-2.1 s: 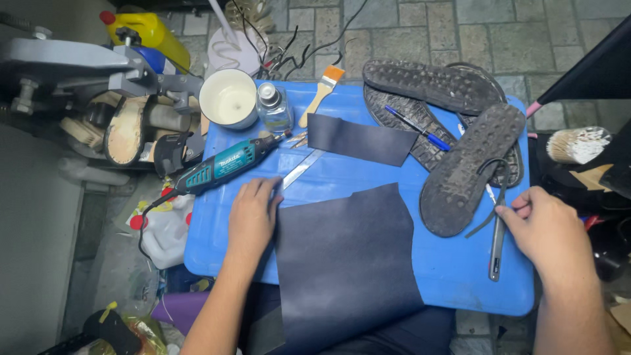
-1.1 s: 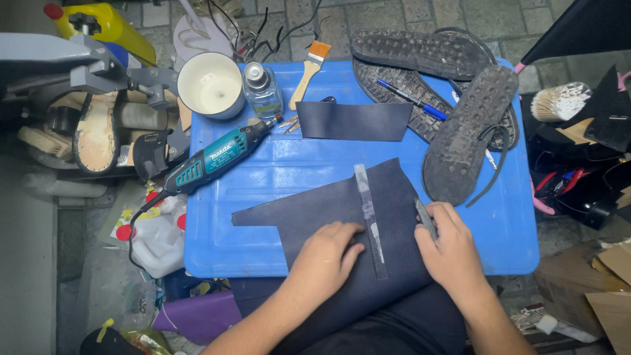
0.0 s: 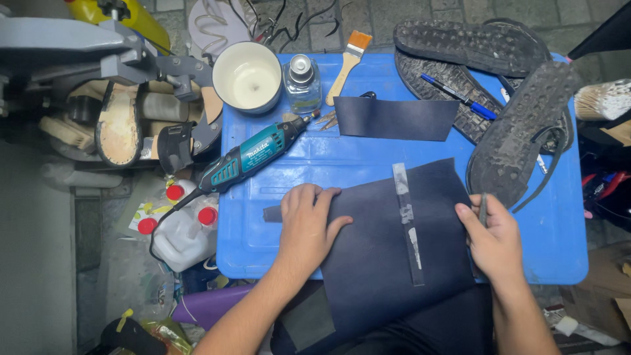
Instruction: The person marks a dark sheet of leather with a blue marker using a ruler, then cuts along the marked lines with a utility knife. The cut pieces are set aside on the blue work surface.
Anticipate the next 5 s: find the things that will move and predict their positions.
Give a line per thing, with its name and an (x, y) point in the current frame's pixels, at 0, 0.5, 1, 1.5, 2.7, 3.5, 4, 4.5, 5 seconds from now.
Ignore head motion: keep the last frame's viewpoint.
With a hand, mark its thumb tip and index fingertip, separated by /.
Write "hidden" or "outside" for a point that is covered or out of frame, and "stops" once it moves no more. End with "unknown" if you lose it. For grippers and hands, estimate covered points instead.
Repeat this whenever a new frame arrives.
large dark leather sheet: (385, 242) (400, 238) (367, 255) (362, 253) (315, 263) (290, 221) (291, 211) stops
metal ruler: (408, 224) (408, 224) (408, 224) (433, 222) (370, 158) (422, 201) (412, 193) (415, 190) (417, 186)
grey and red utility knife: (482, 217) (501, 247) (481, 252) hidden (388, 145) (438, 195) (439, 196) (444, 208) (445, 208)
left hand: (351, 220)/(335, 187) (372, 269)/(328, 238) (323, 216)/(329, 199) (324, 201)/(342, 185) (216, 300)/(174, 302) (386, 232)/(372, 177) (369, 267)/(372, 214) (411, 206)/(387, 147) (408, 205)/(388, 146)
right hand: (460, 206)/(461, 204) (484, 223)/(498, 215) (453, 254)/(470, 240) (430, 216)/(419, 197) (377, 164)/(383, 150) (416, 199)/(411, 188) (414, 203)/(420, 180) (422, 214)/(421, 197) (426, 219)/(422, 198)

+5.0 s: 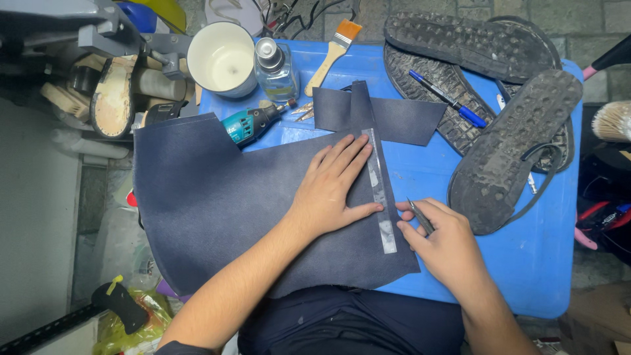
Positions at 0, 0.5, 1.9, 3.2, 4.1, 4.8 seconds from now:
grey and red utility knife: (422, 219) (421, 219) (424, 238) (429, 244) (425, 237) (443, 229)
right hand: (399, 227)/(400, 204) (396, 230)/(400, 205) (398, 244)/(404, 233) (404, 251)/(408, 240) (410, 240)/(416, 219) (445, 229)/(439, 206)

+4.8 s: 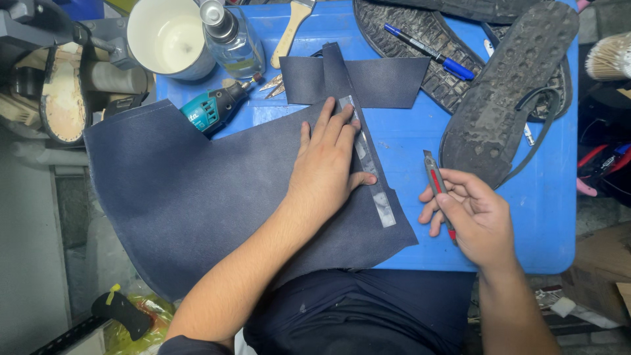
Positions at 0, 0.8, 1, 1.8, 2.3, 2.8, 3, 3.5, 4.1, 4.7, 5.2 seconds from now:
grey and red utility knife: (440, 195) (423, 195) (422, 195) (440, 197) (411, 196) (414, 195) (414, 196) (451, 206) (397, 128) (387, 129) (391, 136)
left hand: (373, 185)/(355, 122) (379, 201)/(362, 140) (380, 201)/(363, 140) (382, 202)/(362, 140) (380, 202)/(363, 139) (381, 203)/(363, 140) (381, 202)/(363, 139) (381, 202)/(363, 140) (379, 200)/(356, 128) (377, 204)/(346, 114) (379, 204)/(351, 114)
right hand: (442, 195)/(433, 171) (424, 203)/(416, 180) (423, 203)/(416, 179) (440, 195)/(434, 177) (418, 211)/(410, 196) (417, 208)/(410, 191) (417, 208)/(410, 191) (443, 217)/(449, 179) (374, 115)/(372, 98) (366, 118)/(364, 100) (371, 123)/(371, 103)

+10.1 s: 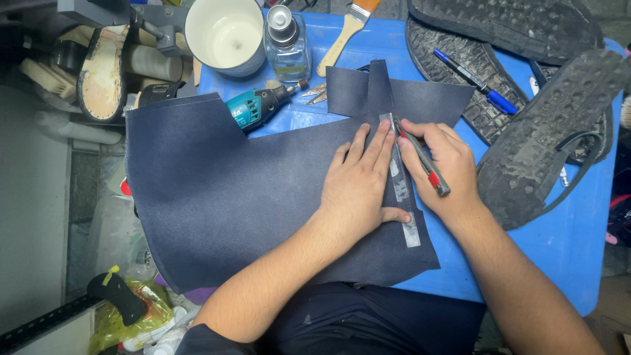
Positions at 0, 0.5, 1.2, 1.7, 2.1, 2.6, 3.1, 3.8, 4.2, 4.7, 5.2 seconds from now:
grey and red utility knife: (423, 158) (433, 112) (508, 88) (530, 89) (449, 139) (435, 149) (423, 157) (427, 193) (434, 219) (439, 257) (444, 287)
small dark leather piece: (399, 98) (399, 98) (452, 49) (465, 56) (463, 72) stops
right hand: (403, 141)/(406, 126) (408, 112)/(428, 91) (500, 81)/(502, 81) (521, 70)/(533, 67) (420, 130)/(426, 110) (411, 133)/(416, 126) (401, 139)/(410, 132) (406, 171)/(413, 169) (411, 192)/(417, 191) (417, 228)/(423, 226) (420, 254)/(425, 245)

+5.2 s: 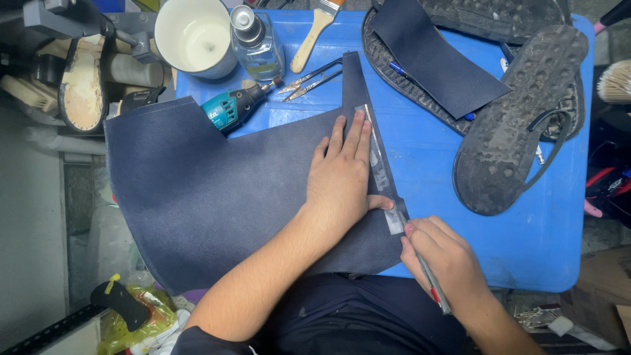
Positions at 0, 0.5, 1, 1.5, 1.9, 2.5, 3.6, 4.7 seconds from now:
metal ruler: (381, 169) (379, 169) (381, 168) (378, 168) (377, 166) (377, 168) (379, 166) (386, 194)
grey and red utility knife: (429, 273) (432, 291) (446, 289) (407, 134) (402, 136) (397, 146) (429, 269) (456, 269)
left hand: (390, 212)/(361, 121) (390, 214)/(360, 123) (393, 214)/(361, 123) (390, 210)/(360, 120) (389, 208)/(360, 118) (389, 209)/(361, 120) (391, 210)/(360, 120) (394, 234)/(375, 149)
right hand: (404, 242)/(408, 233) (410, 260)/(414, 254) (419, 262)/(425, 253) (383, 120)/(389, 111) (378, 123)/(385, 113) (376, 132)/(384, 125) (404, 241)/(411, 234) (430, 251)/(434, 234)

